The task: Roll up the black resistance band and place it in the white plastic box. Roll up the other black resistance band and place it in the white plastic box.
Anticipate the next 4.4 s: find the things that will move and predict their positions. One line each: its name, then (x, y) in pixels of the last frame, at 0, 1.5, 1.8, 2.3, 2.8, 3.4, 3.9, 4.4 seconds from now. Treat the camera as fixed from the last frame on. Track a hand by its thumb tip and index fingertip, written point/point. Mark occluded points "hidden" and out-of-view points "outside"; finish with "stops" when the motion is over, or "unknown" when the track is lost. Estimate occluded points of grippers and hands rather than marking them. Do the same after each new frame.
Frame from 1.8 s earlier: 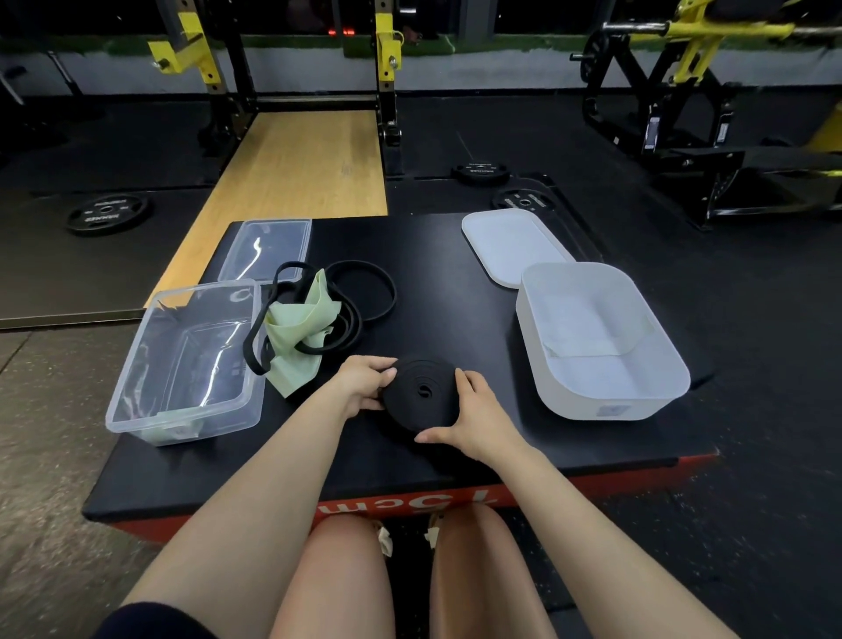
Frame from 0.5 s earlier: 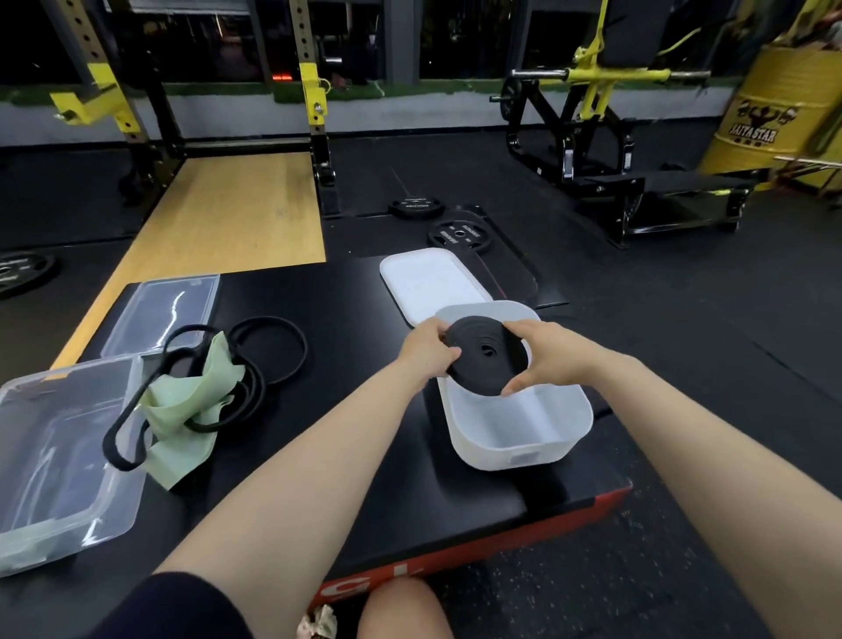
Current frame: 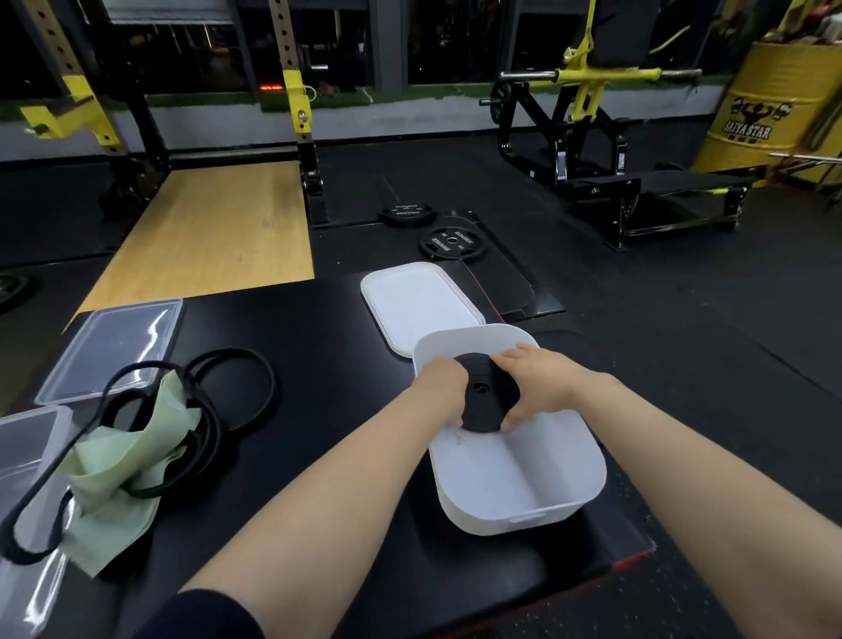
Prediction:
thin black resistance band: (197, 419) (197, 419) (197, 419) (197, 419) (195, 414) (214, 428) (228, 409) (222, 400)
light green resistance band: (125, 451) (125, 451) (137, 440) (115, 447) (74, 478) (47, 524) (19, 545) outside
left hand: (460, 418)/(451, 393) (232, 437)/(236, 402) (109, 474)/(114, 429) (109, 497)/(137, 471) (85, 512)/(101, 492) (67, 504)/(86, 463) (66, 513)/(78, 481) (159, 379)/(148, 320)
right hand: (499, 429)/(494, 377) (330, 425)/(328, 385) (230, 469)/(238, 432) (177, 508)/(193, 483) (189, 496)/(171, 464) (223, 432)/(228, 439) (255, 348)/(238, 371) (186, 346)/(167, 368)

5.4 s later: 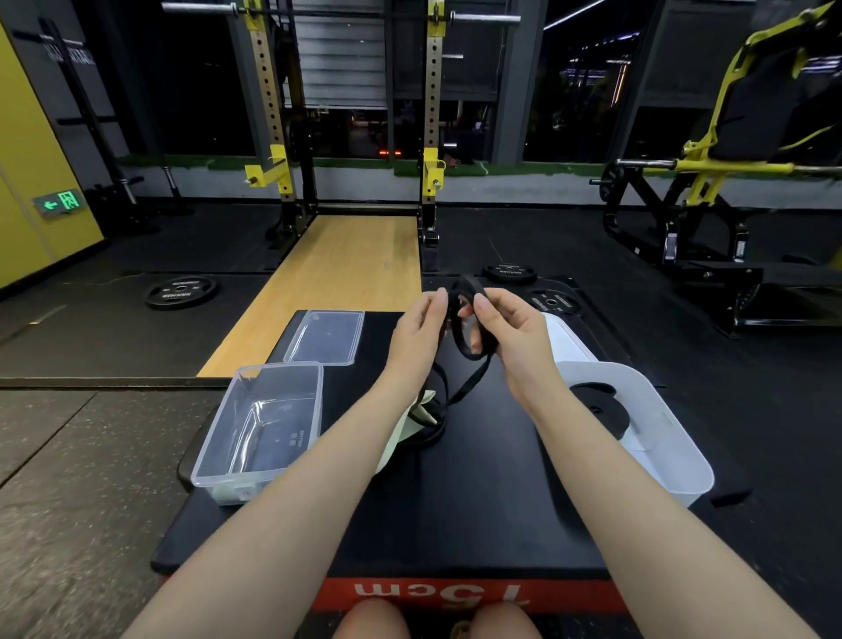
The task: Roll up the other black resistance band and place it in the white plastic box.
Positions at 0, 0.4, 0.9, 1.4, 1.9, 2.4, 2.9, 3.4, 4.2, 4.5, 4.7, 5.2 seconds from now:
thin black resistance band: (463, 353) (460, 350) (454, 349) (468, 331) (453, 354) (461, 372) (475, 356) (474, 352) (491, 298) (512, 275) (512, 291) (487, 339)
left hand: (448, 290)/(465, 306) (446, 274)/(461, 265) (459, 238)/(474, 231) (458, 229)/(486, 222) (456, 232)/(468, 242) (469, 255)/(486, 266) (472, 246)/(475, 233) (477, 232)/(476, 220) (500, 139)/(497, 108) (523, 79)/(522, 39) (518, 110)/(521, 72) (474, 216)/(464, 204)
right hand: (474, 299)/(461, 306) (484, 296)/(469, 296) (484, 302)/(463, 305) (467, 302)/(457, 302) (490, 295)/(475, 287) (512, 281)/(483, 294) (475, 261)/(455, 251) (470, 267)/(470, 259) (497, 207)/(488, 187) (517, 164)/(515, 123) (509, 181)/(523, 162) (478, 260)/(466, 259)

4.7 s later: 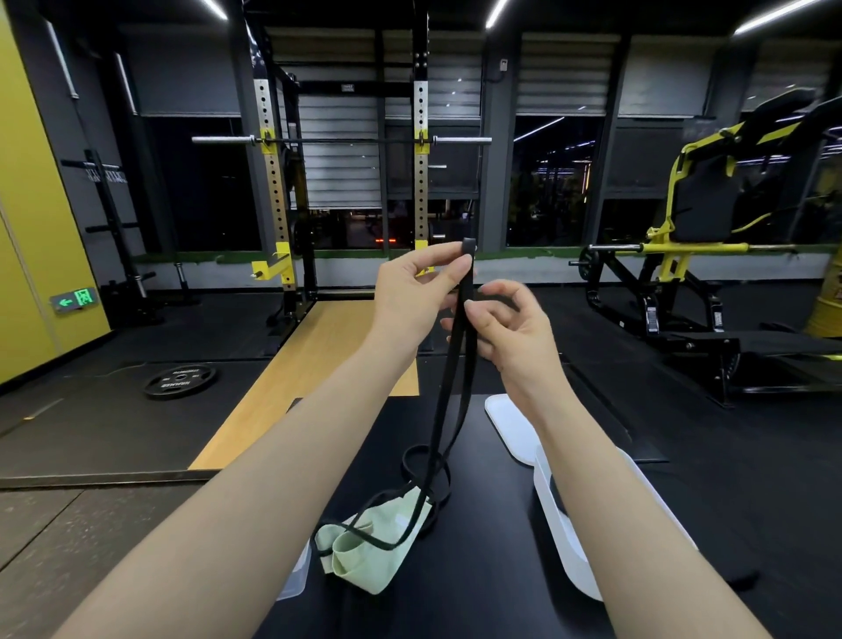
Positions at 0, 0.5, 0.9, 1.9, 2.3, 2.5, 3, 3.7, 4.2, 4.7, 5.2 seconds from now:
thin black resistance band: (450, 408) (444, 435) (439, 479) (411, 481) (411, 481) (411, 481) (411, 481) (411, 481) (411, 481) (431, 528) (424, 531)
light green resistance band: (358, 547) (358, 547) (366, 542) (382, 445) (363, 441) (365, 443) (361, 437) (347, 461) (341, 452) stops
light green resistance band: hidden hidden hidden (356, 525) (356, 525) (356, 525) (356, 525) (356, 525) (361, 521) (370, 499) (377, 454)
left hand: (467, 260)/(466, 237) (447, 325)/(439, 315) (370, 507)/(368, 488) (382, 418)/(388, 413) (342, 383)/(345, 376) (339, 414)/(347, 405) (362, 430)/(366, 425) (337, 461)/(338, 440) (370, 514)/(375, 513) (347, 498)/(368, 491) (386, 462)/(387, 452)
right hand: (467, 305)/(477, 291) (453, 359)/(443, 358) (438, 443)/(439, 443) (391, 486)/(389, 466) (380, 461)/(383, 464) (387, 443)/(388, 448) (375, 424)/(374, 421) (369, 460)/(369, 453) (375, 539)/(371, 525) (403, 486)/(395, 483) (409, 433)/(400, 427)

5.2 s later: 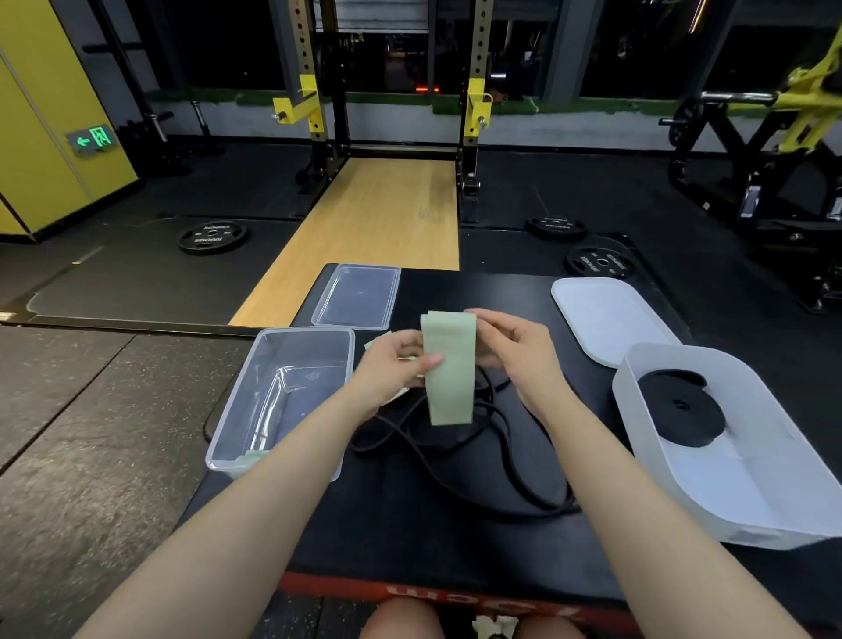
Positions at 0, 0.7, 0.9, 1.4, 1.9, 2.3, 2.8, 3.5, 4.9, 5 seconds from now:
thin black resistance band: (487, 441) (487, 441) (484, 415) (500, 416) (524, 433) (544, 433) (524, 371) (544, 385) (556, 387) (554, 386)
light green resistance band: (375, 345) (375, 345) (419, 355) (416, 365) (416, 365) hidden hidden hidden hidden hidden
light green resistance band: (449, 365) (393, 363) (389, 361) (434, 384) stops
left hand: (440, 355)/(442, 342) (377, 349)/(381, 311) (408, 364)/(422, 339) (454, 390)/(465, 378) (536, 323)/(527, 327) (529, 293)/(520, 292) (521, 228)/(524, 234) (507, 205)/(507, 206) (543, 240)/(549, 228) (542, 227)/(548, 219)
right hand: (476, 322)/(463, 314) (437, 359)/(445, 347) (511, 373)/(528, 364) (545, 390)/(543, 388) (521, 368)/(515, 358) (536, 344)/(535, 336) (519, 303)/(504, 298) (554, 313)/(540, 316) (553, 283)/(543, 260) (553, 280)/(544, 256)

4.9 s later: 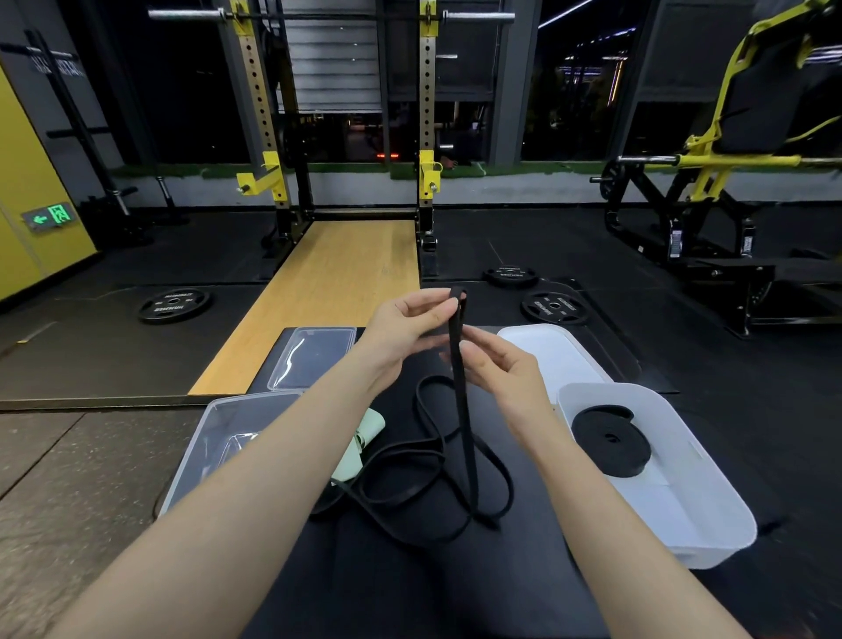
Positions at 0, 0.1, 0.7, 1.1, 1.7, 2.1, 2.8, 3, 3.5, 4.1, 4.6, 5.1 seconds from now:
thin black resistance band: (458, 435) (456, 434) (446, 439) (457, 442) (462, 439) (441, 439) (441, 435) (446, 433) (451, 418) (452, 402) (441, 397) (434, 403)
left hand: (453, 306)/(460, 295) (451, 295)/(458, 287) (435, 306)/(449, 299) (442, 312)/(449, 300) (479, 371)/(475, 343) (462, 347)/(463, 335) (462, 348)/(465, 330) (462, 351)/(451, 327) (463, 352)/(468, 349) (441, 295)/(441, 298) (435, 300)/(437, 308) (438, 353)/(444, 357)
right hand: (465, 342)/(457, 322) (465, 339)/(457, 319) (489, 327)/(484, 316) (483, 322)/(474, 315) (465, 317)/(485, 307) (462, 335)/(456, 333) (456, 331)/(456, 317) (464, 326)/(461, 313) (457, 292)/(456, 282) (451, 341)/(448, 346) (441, 343)/(442, 335) (437, 331)/(431, 333)

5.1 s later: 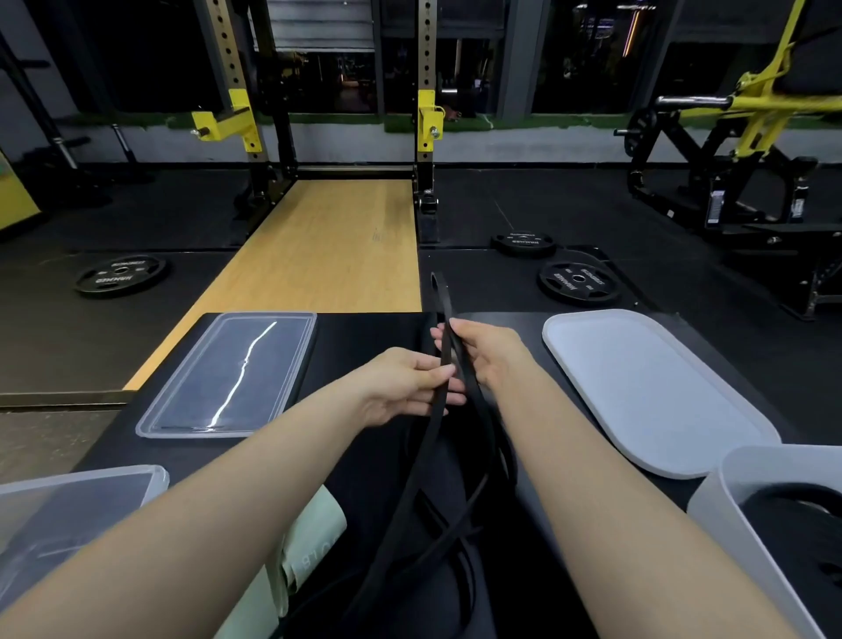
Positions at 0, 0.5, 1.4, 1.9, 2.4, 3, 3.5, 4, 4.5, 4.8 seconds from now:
thin black resistance band: (443, 461) (449, 468) (439, 479) (446, 474) (436, 468) (430, 472) (422, 483) (419, 467) (416, 451) (429, 453)
left hand: (451, 368)/(462, 376) (450, 362)/(471, 372) (440, 367)/(452, 372) (435, 366)/(454, 368) (424, 366)/(431, 366) (381, 383)/(393, 380) (432, 313)/(448, 294) (445, 231)/(457, 225) (459, 131)/(481, 131) (502, 7)/outside
right hand: (448, 326)/(437, 328) (454, 324)/(437, 325) (435, 343)/(441, 350) (435, 348)/(432, 354) (455, 352)/(462, 343) (470, 345)/(454, 339) (493, 290)/(490, 313) (469, 234)/(434, 254) (434, 250)/(452, 215) (449, 197)/(435, 186)

